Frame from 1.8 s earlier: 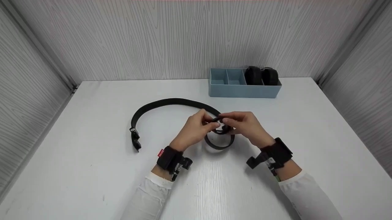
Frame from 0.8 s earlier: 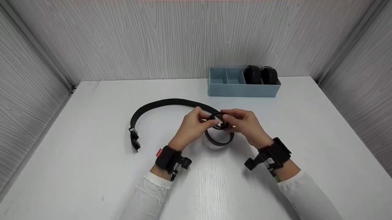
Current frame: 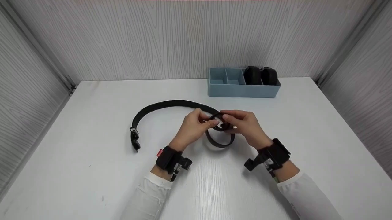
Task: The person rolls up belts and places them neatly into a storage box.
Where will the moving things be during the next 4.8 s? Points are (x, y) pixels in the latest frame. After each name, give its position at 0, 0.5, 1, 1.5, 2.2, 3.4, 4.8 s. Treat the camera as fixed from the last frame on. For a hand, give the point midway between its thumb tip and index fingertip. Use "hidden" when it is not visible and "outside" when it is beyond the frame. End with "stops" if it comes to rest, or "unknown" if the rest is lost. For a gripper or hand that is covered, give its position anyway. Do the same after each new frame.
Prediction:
right hand: (219, 112) (217, 118) (219, 113) (217, 116) (212, 116) (214, 113) (214, 115)

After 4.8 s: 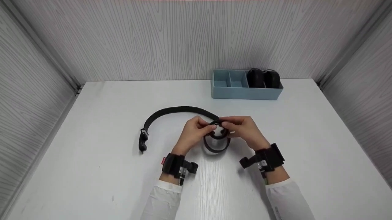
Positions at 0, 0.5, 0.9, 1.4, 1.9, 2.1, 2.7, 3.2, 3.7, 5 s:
black belt with buckle: (209, 114) (210, 114) (210, 115) (211, 115) (213, 115) (213, 115) (214, 119) stops

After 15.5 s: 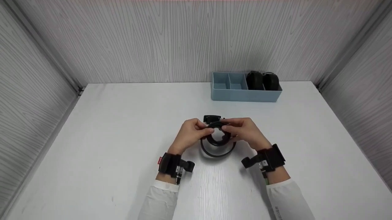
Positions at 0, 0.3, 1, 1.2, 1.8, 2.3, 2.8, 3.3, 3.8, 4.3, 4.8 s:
black belt with buckle: (216, 124) (217, 119) (217, 126) (217, 121) (216, 124) (216, 118) (216, 126) (216, 119) (218, 125) (218, 139) (218, 142)

